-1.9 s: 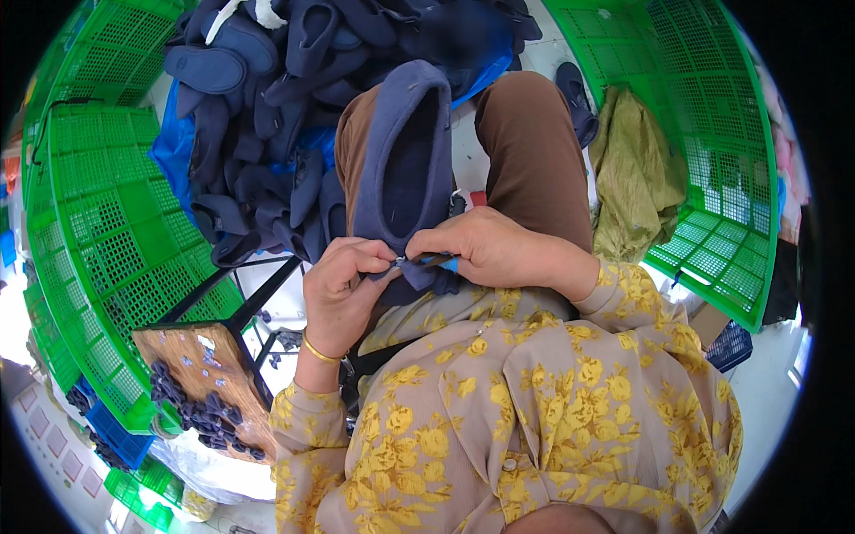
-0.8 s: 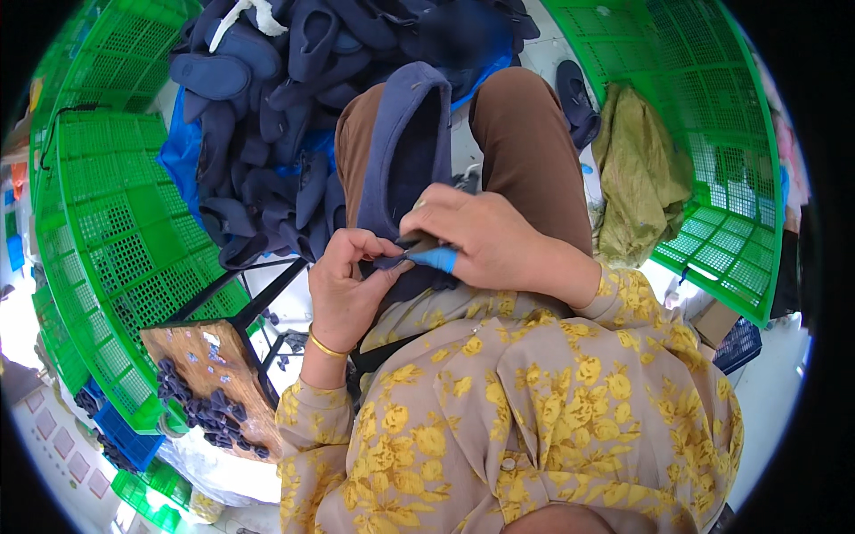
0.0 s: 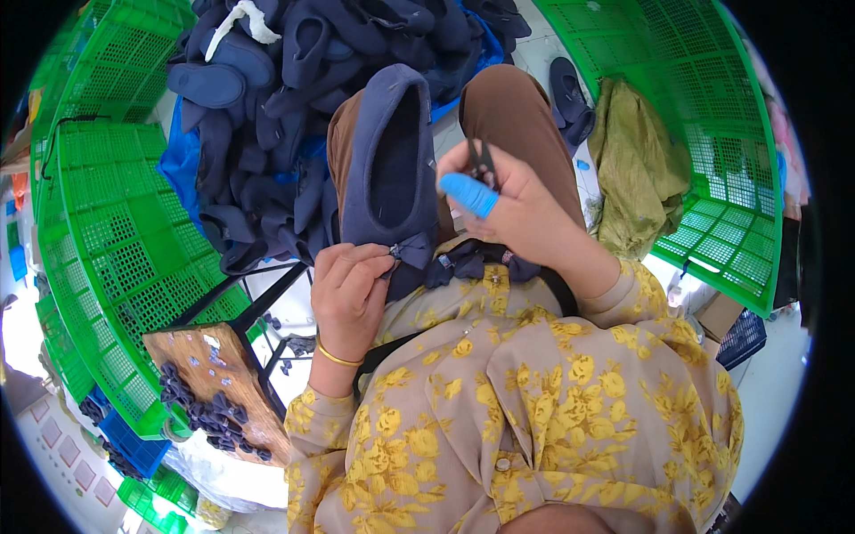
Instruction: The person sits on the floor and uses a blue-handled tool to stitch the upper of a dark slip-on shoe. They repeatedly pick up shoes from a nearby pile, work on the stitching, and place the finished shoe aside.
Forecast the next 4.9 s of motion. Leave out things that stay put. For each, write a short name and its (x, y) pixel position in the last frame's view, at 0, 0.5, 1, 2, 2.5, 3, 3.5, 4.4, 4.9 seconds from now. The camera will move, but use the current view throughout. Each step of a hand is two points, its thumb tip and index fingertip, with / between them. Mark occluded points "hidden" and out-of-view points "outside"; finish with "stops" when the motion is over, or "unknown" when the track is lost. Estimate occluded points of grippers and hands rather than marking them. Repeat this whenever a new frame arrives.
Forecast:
navy slip-on shoe with bow: (390, 180) (389, 178) (397, 176) (395, 171) (391, 171) (382, 168) (389, 155) (390, 171) (388, 171)
black thread snips: (481, 167) (670, 71) (457, 222) (426, 237) (420, 235) (397, 244) (389, 240) (430, 255) (416, 255)
sewing needle with thread: hidden (617, 96) (410, 221) hidden hidden hidden hidden (406, 248) hidden
right hand: (446, 185)/(439, 180) (674, 70)/(663, 60) (438, 227)/(431, 214) (435, 244)/(415, 236) (426, 234)/(403, 232) (412, 241)/(381, 227) (395, 235)/(376, 235) (444, 255)/(426, 246) (431, 254)/(425, 248)

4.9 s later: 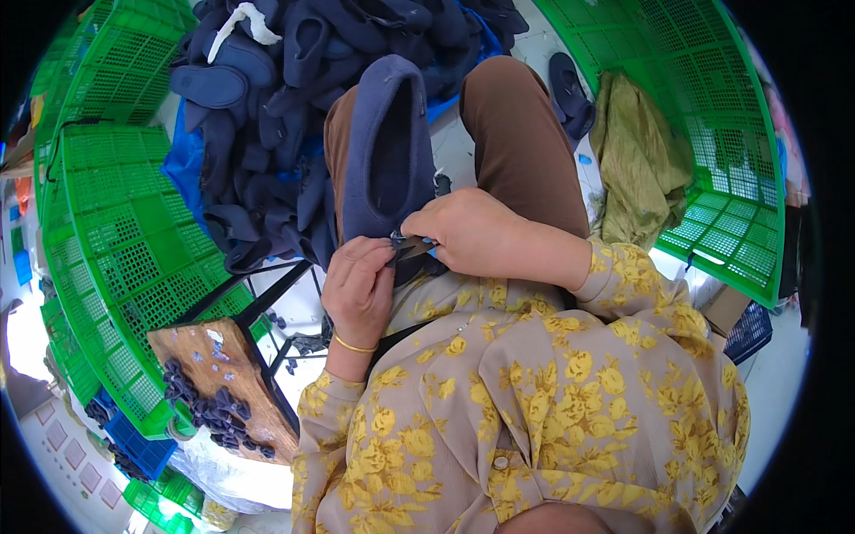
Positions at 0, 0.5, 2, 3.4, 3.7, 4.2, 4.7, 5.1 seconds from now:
navy slip-on shoe with bow: (387, 163) (382, 163) (387, 144) (388, 166) (389, 165) (337, 173) (409, 204) (413, 224)
black thread snips: (417, 246) (414, 244) (385, 214) (451, 229) (432, 234) (442, 225) (519, 181) (519, 167)
left hand: (384, 262)/(385, 253) (384, 262)/(388, 254) (389, 258)/(394, 251) (365, 246)/(366, 229) (357, 231)/(369, 201) (345, 229)/(346, 213) (443, 223)/(433, 217) (380, 202)/(377, 185)
right hand: (432, 245)/(426, 239) (430, 250)/(412, 236) (387, 231)/(374, 227) (432, 242)/(433, 234) (425, 246)/(426, 231) (460, 224)/(441, 215) (481, 189)/(479, 191) (486, 175)/(470, 177)

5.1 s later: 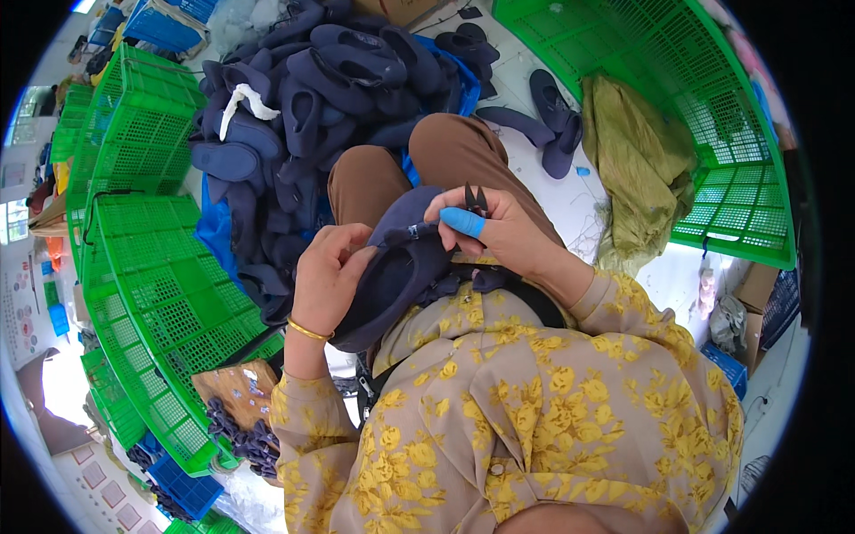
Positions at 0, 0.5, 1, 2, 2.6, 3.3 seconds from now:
navy slip-on shoe with bow: (395, 267) (402, 254) (402, 256) (417, 253) (423, 254) (415, 225)
black thread snips: (476, 203) (434, 214) (433, 213) (519, 199) (653, 173) (481, 198)
left hand: (370, 252)/(366, 238) (405, 310)/(404, 307) (427, 340)/(422, 326) (410, 221)/(396, 233) (421, 226)/(412, 231) (405, 172)/(410, 172)
right hand: (446, 216)/(434, 220) (416, 229)/(422, 220) (418, 230)/(420, 221) (497, 208)/(493, 211) (638, 171)/(638, 171) (457, 206)/(471, 212)

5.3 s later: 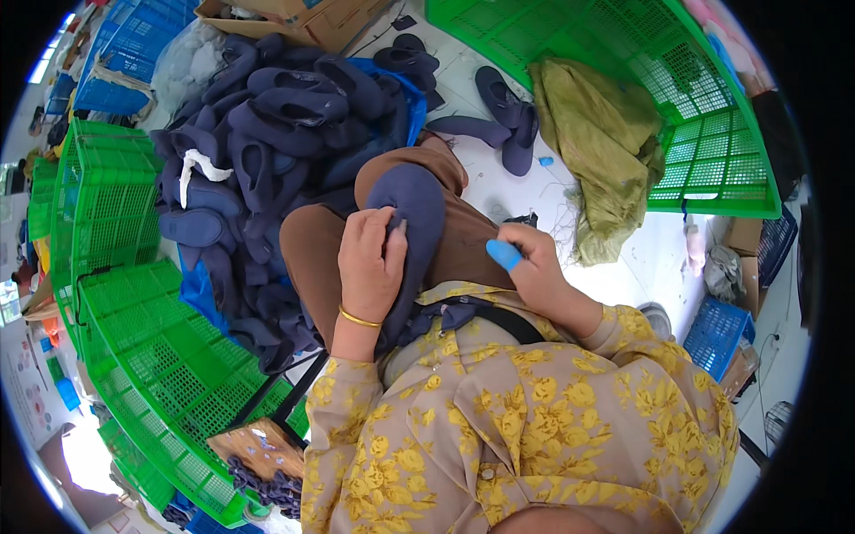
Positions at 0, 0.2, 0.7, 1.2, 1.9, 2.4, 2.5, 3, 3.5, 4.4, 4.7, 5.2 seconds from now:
black thread snips: (513, 240) (517, 205) (437, 229) (431, 224) (424, 236) (421, 227) (420, 223) (410, 212) (402, 213) (408, 217) (464, 89) (728, 302)
left hand: (398, 226)/(390, 213) (383, 219)/(383, 219) stops
right hand: (488, 248)/(502, 256) (513, 217)/(513, 194) (427, 239)/(425, 235) (428, 232)/(421, 226) (436, 243)/(413, 229) (432, 237)/(420, 222) (429, 236)/(419, 218) (415, 225)/(413, 202) (404, 220)/(397, 206) (409, 210)/(402, 203) (427, 106)/(415, 110) (771, 371)/(742, 377)

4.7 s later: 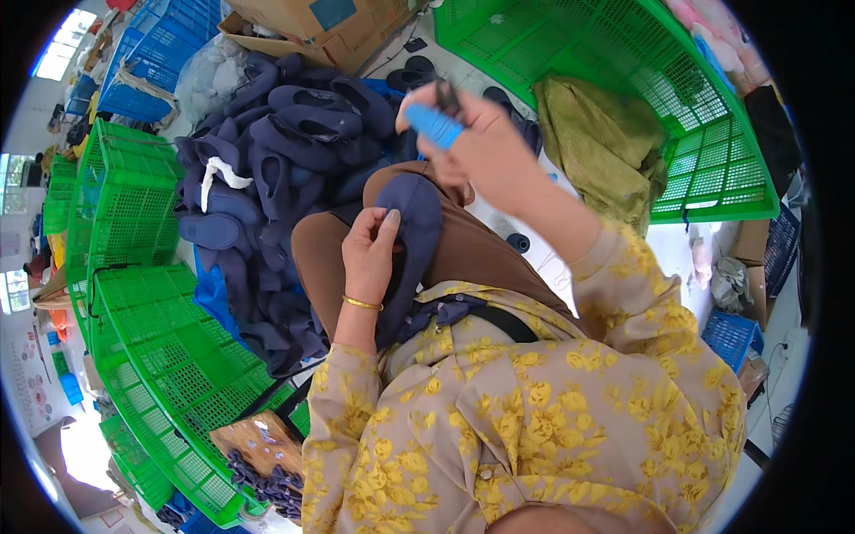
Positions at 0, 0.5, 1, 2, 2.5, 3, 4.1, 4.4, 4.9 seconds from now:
black thread snips: (448, 101) (669, 239) (562, 357) (487, 382) (488, 215) (418, 238) (627, 135) (674, 219) (423, 225)
left hand: (394, 212)/(397, 219) (395, 213)/(387, 219) (407, 233)/(403, 237) (404, 244)/(401, 244) (403, 248)/(401, 245) (393, 235)/(397, 234) (399, 218)/(379, 223) (407, 216)/(399, 234) (397, 246)/(401, 239)
right hand: (417, 117)/(408, 121) (741, 307)/(707, 316) (547, 471)/(515, 477) (556, 376)/(530, 374) (456, 243)/(438, 234) (415, 235)/(402, 228) (617, 127)/(612, 127) (726, 264)/(713, 266) (429, 227)/(412, 218)

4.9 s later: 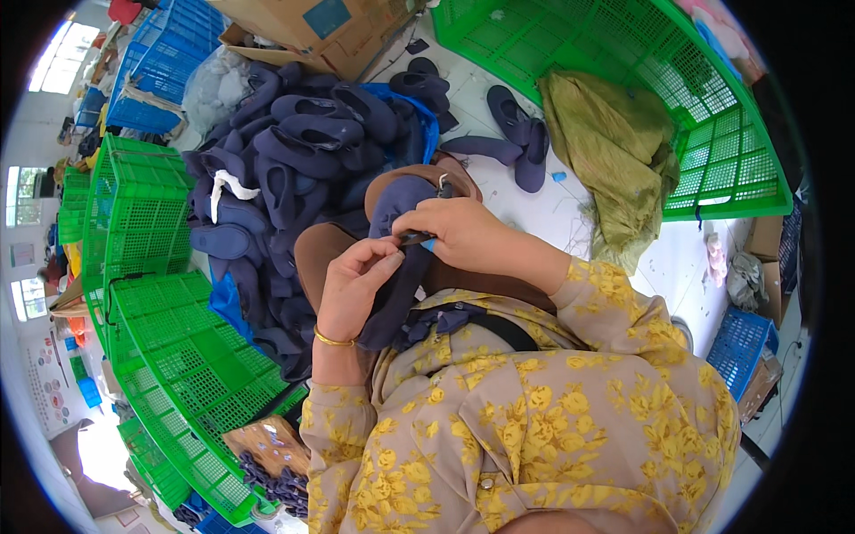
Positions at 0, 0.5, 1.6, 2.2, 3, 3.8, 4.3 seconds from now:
navy slip-on shoe with bow: (398, 267) (397, 269) (414, 247) (415, 249) (406, 260) stops
black thread snips: (418, 236) (423, 238) (569, 164) (671, 119) (424, 227) (462, 232) (473, 243)
left hand: (393, 258)/(396, 251) (391, 246)/(395, 242) (396, 237)/(396, 233) (401, 230)/(401, 227) (393, 232)/(392, 233) (382, 222)/(381, 221) (384, 273)/(371, 249)
right hand: (424, 238)/(406, 230) (426, 249)/(411, 240) (558, 148)/(551, 151) (653, 102)/(640, 103) (439, 248)/(433, 233) (451, 246)/(438, 224) (453, 253)/(460, 246)

